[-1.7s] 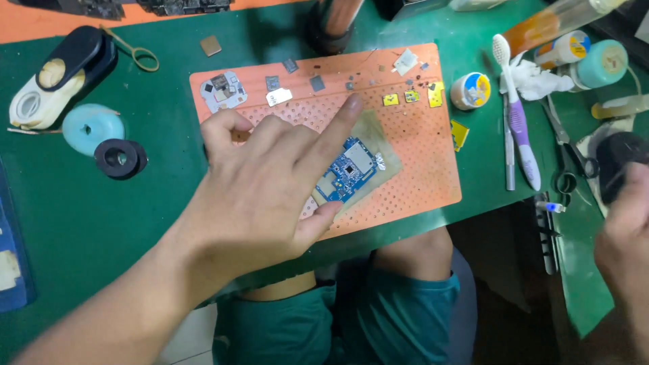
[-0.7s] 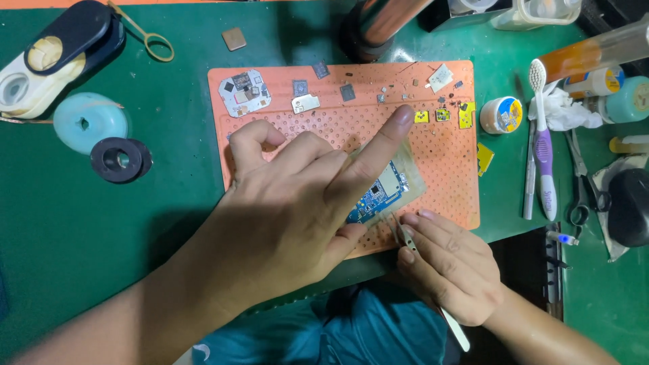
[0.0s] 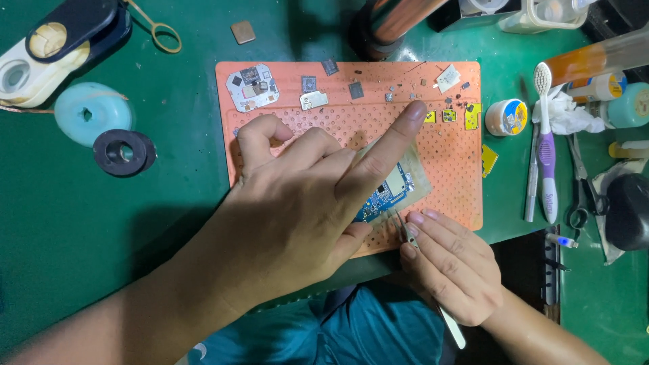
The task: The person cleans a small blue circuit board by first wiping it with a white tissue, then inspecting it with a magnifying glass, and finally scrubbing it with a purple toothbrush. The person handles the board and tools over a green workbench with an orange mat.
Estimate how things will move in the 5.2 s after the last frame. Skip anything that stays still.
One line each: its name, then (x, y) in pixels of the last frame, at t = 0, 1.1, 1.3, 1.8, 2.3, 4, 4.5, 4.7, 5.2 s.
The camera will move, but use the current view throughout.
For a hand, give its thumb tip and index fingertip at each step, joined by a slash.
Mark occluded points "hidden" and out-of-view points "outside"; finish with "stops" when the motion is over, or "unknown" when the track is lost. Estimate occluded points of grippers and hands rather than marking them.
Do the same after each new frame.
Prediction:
small blue circuit board: (385, 194) (396, 206) (397, 203) (392, 201) (399, 200) (460, 268) stops
metal tweezers: (431, 284) (450, 291) (449, 292) (444, 294) (445, 293) (583, 192) stops
left hand: (417, 222)/(414, 114) (414, 224)/(437, 138) (399, 204)/(434, 137) (393, 213)/(424, 133) (418, 237)/(433, 141) (380, 198)/(438, 116) (390, 187)/(484, 110) (424, 200)/(510, 115) unknown
right hand: (402, 248)/(407, 248) (422, 279)/(430, 259) (422, 280)/(428, 259) (415, 281)/(422, 259) (415, 283)/(422, 260) unknown

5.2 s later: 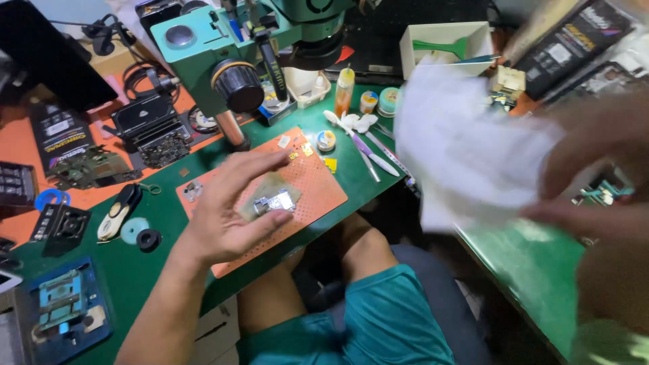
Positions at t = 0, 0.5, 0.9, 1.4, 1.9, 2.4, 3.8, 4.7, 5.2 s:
white tissue: (472, 152) (399, 175) (398, 122) (386, 190) (342, 213) (366, 214) (350, 218) (344, 169) (274, 154)
left hand: (288, 213)/(285, 157) (372, 180)/(374, 167) (315, 131)/(306, 121) (261, 172)/(300, 183) (280, 158)/(310, 158) (271, 225)/(265, 205) (351, 218)/(345, 194) (348, 179)/(342, 168) (261, 150)/(262, 145)
right hand: (488, 221)/(528, 213) (429, 176)/(411, 109) (497, 110)/(454, 49) (458, 181)/(431, 181) (373, 204)/(350, 186) (383, 197)/(367, 204) (370, 200)/(360, 191) (351, 165)/(374, 147) (315, 196)/(319, 183)

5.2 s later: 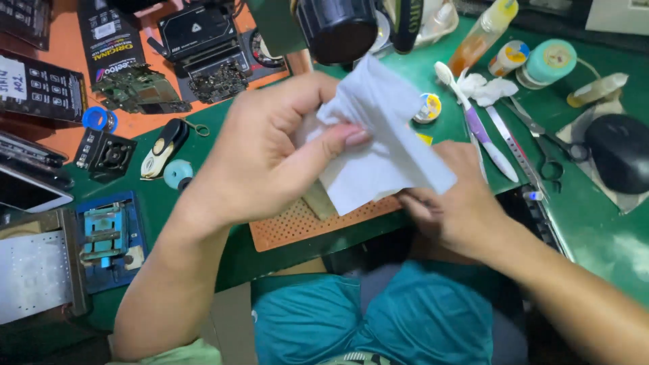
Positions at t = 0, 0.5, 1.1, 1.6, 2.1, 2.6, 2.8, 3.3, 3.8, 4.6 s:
white tissue: (377, 137) (311, 156) (277, 132) (292, 144) (357, 187) (365, 197) (364, 194) (380, 196) (372, 183) (373, 190)
translucent beige square pad: (322, 201) (322, 201) (322, 201) (327, 196) (339, 182) (352, 168) stops
left hand: (359, 127)/(359, 116) (307, 143)/(310, 132) (269, 123)/(271, 118) (288, 134)/(291, 122) (359, 192)/(356, 141) (375, 210)/(382, 190) (373, 205)/(378, 187) (367, 199)/(370, 189) (371, 206)/(369, 163) (364, 191)/(372, 190)
right hand: (403, 185)/(414, 169) (364, 185)/(370, 184) (449, 148)/(442, 141) (292, 292)/(318, 197) (380, 206)/(397, 129) (397, 201)/(388, 183) (389, 201)/(382, 188) (381, 203)/(376, 188) (391, 194)/(392, 154) (384, 196)/(380, 190)

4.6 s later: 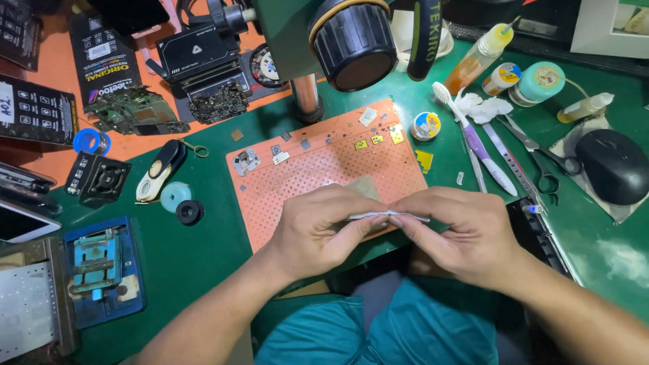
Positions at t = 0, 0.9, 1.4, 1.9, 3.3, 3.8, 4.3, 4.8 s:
white tissue: (387, 215) (407, 211) (374, 220) (374, 235) (386, 214) (386, 210) (390, 219) (376, 218)
left hand: (379, 216)/(387, 215) (376, 209)/(386, 208) (377, 214)/(381, 206) (371, 212)/(378, 201) (379, 211)/(378, 204) (368, 209)/(366, 205) (380, 217)/(385, 208) (386, 229)/(384, 213)
right hand: (398, 221)/(393, 215) (396, 219)/(394, 210) (400, 219)/(397, 214) (408, 224)/(395, 214) (398, 222)/(396, 218) (387, 254)/(368, 195) (397, 229)/(391, 219) (398, 234)/(393, 230)

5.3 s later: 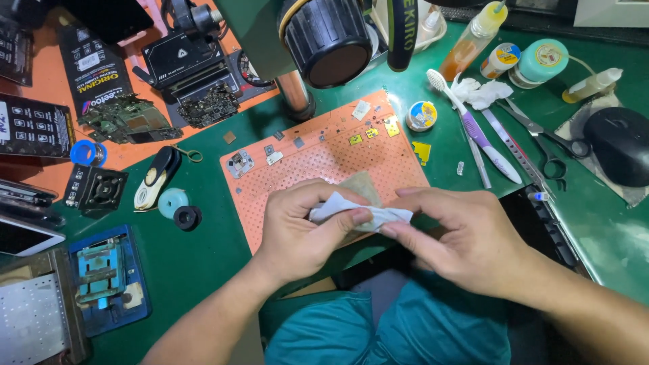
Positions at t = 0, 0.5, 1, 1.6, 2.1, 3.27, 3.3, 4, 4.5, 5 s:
small blue circuit board: hidden hidden hidden (374, 172) (395, 202) (380, 220) (380, 224) (386, 279) (377, 269) (366, 246)
white tissue: (360, 214) (371, 205) (368, 201) (397, 161) (387, 200) (420, 167) (416, 171) (397, 221) (396, 219) (416, 217)
left hand: (370, 216)/(366, 210) (372, 232)/(369, 187) (367, 213)/(347, 153) (356, 205)/(355, 166) (366, 212)/(369, 158) (378, 265)/(355, 153) (376, 269)/(358, 152) (369, 308)/(381, 165) (353, 283)/(361, 152) (349, 282)/(342, 138)
right hand: (388, 235)/(385, 207) (406, 216)/(397, 204) (402, 208)/(403, 199) (457, 163)/(465, 143) (408, 201)/(411, 179) (453, 187)/(453, 166) (447, 208)/(438, 187) (427, 226)/(413, 217) (402, 235)/(393, 228) (428, 227)/(430, 212)

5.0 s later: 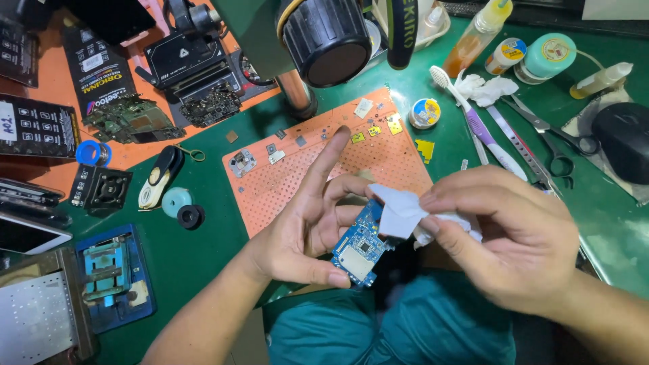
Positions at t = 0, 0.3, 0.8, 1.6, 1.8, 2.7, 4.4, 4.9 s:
small blue circuit board: (363, 244) (372, 215) (367, 229) (363, 204) (364, 203) (371, 202) (368, 193) (357, 187)
white tissue: (414, 215) (405, 221) (429, 206) (445, 197) (417, 209) (428, 202) outside outside
left hand: (346, 281)/(340, 135) (358, 277)/(327, 132) (362, 275)/(323, 141) (372, 220)/(364, 156) (374, 227)/(368, 164) (377, 236)/(368, 169) (373, 221)/(368, 170) (362, 208)/(362, 171)
right hand: (426, 225)/(428, 209) (401, 291)/(378, 262) (443, 189)/(438, 177) (453, 179)/(428, 159) (386, 242)/(389, 178) (395, 232)/(398, 168) (600, 134)/(639, 134) (498, 145)/(522, 142)

